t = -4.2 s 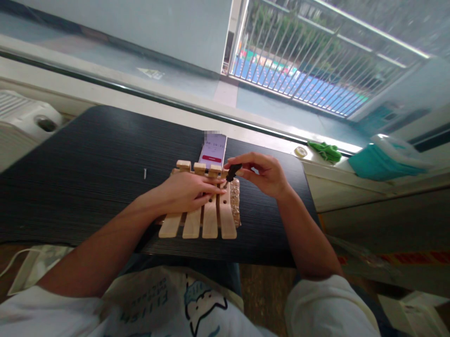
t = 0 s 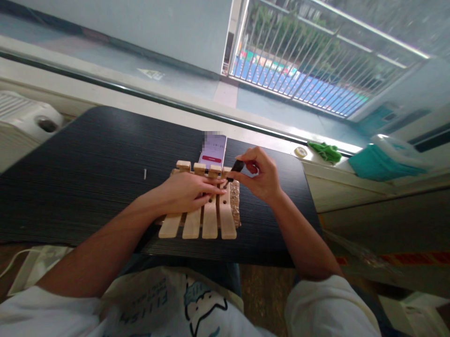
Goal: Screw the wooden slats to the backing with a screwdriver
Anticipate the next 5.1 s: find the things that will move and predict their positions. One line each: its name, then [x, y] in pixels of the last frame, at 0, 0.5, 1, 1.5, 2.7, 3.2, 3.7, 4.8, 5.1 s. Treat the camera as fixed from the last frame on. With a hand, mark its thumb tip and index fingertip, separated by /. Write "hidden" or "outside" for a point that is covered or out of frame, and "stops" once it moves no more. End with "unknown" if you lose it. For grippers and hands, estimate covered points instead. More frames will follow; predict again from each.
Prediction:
right hand: [224, 175]/[237, 166] [227, 171]/[237, 158] [236, 171]/[232, 161] [234, 174]/[230, 160] [229, 176]/[225, 163] [225, 176]/[234, 162] [223, 176]/[240, 164] [234, 172]/[233, 165] [235, 172]/[234, 162]

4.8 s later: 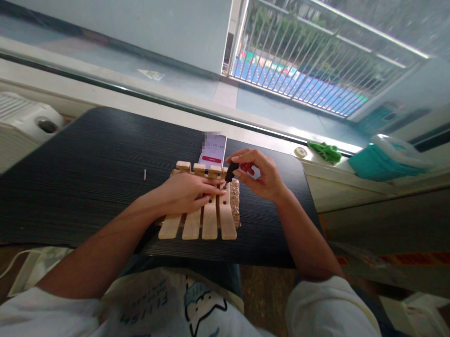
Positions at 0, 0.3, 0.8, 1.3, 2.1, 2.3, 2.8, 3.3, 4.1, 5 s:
right hand: [234, 173]/[232, 165] [235, 173]/[234, 162] [234, 174]/[221, 165] [233, 174]/[223, 167] [227, 174]/[225, 162] [226, 174]/[227, 164] [225, 172]/[229, 162] [226, 171]/[230, 160] [232, 177]/[224, 166] [229, 179]/[223, 169]

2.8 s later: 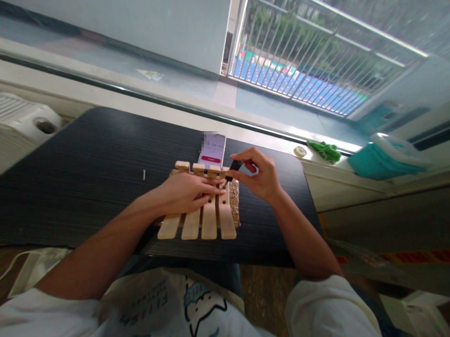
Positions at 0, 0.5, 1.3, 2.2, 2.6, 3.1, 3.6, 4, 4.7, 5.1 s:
black-handled screwdriver: [233, 169] [233, 169] [227, 175] [227, 176] [229, 174] [231, 172] stops
left hand: [209, 194]/[226, 192] [209, 194]/[226, 192] [210, 195]/[226, 193] [210, 194]/[225, 193] [210, 194]/[226, 193] [210, 194]/[226, 193] [209, 194]/[225, 193] [195, 172]/[206, 179] [191, 150]/[201, 151] [181, 134]/[190, 138]
right hand: [224, 172]/[228, 162] [225, 170]/[229, 160] [231, 176]/[224, 166] [228, 179]/[222, 168] [227, 178]/[225, 166] [225, 176]/[229, 163] stops

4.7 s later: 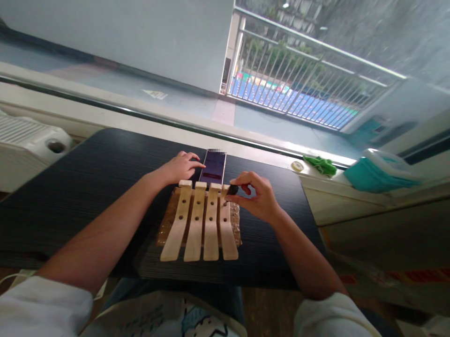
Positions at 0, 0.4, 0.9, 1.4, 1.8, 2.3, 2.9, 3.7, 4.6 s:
left hand: [193, 168]/[203, 168] [185, 156]/[193, 159] [212, 210]/[225, 213] [209, 214]/[226, 216] stops
right hand: [222, 199]/[230, 187] [224, 198]/[230, 187] [225, 194]/[232, 185] [225, 193]/[230, 185] [225, 190]/[230, 184] [240, 191]/[231, 186] [237, 190]/[226, 184] [231, 191]/[229, 181] [229, 191]/[235, 184]

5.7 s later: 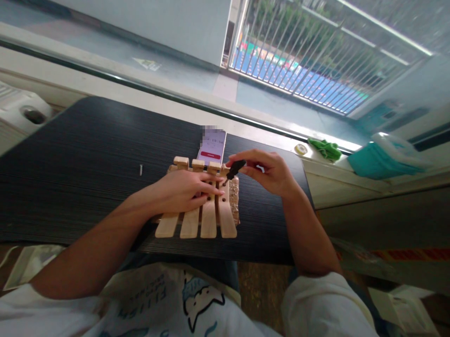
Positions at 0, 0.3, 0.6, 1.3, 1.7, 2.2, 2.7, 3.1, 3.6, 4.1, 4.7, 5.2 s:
right hand: [237, 171]/[228, 162] [234, 170]/[229, 160] [232, 168]/[230, 158] [231, 167]/[238, 160] [231, 166]/[238, 159] [239, 170]/[234, 163] [236, 172]/[226, 165] [234, 172]/[229, 162] [230, 171]/[232, 158] [228, 168]/[235, 161] [230, 177]/[234, 163] [239, 172]/[229, 156]

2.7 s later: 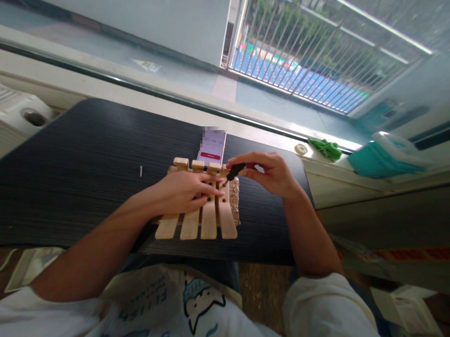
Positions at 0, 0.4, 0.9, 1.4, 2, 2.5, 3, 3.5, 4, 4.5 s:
right hand: [236, 173]/[226, 165] [234, 172]/[229, 163] [230, 172]/[231, 159] [228, 169]/[235, 161] [230, 177]/[234, 164] [239, 172]/[229, 157] [233, 174]/[230, 164] [228, 169]/[237, 161] [231, 174]/[236, 163] [239, 172]/[232, 158]

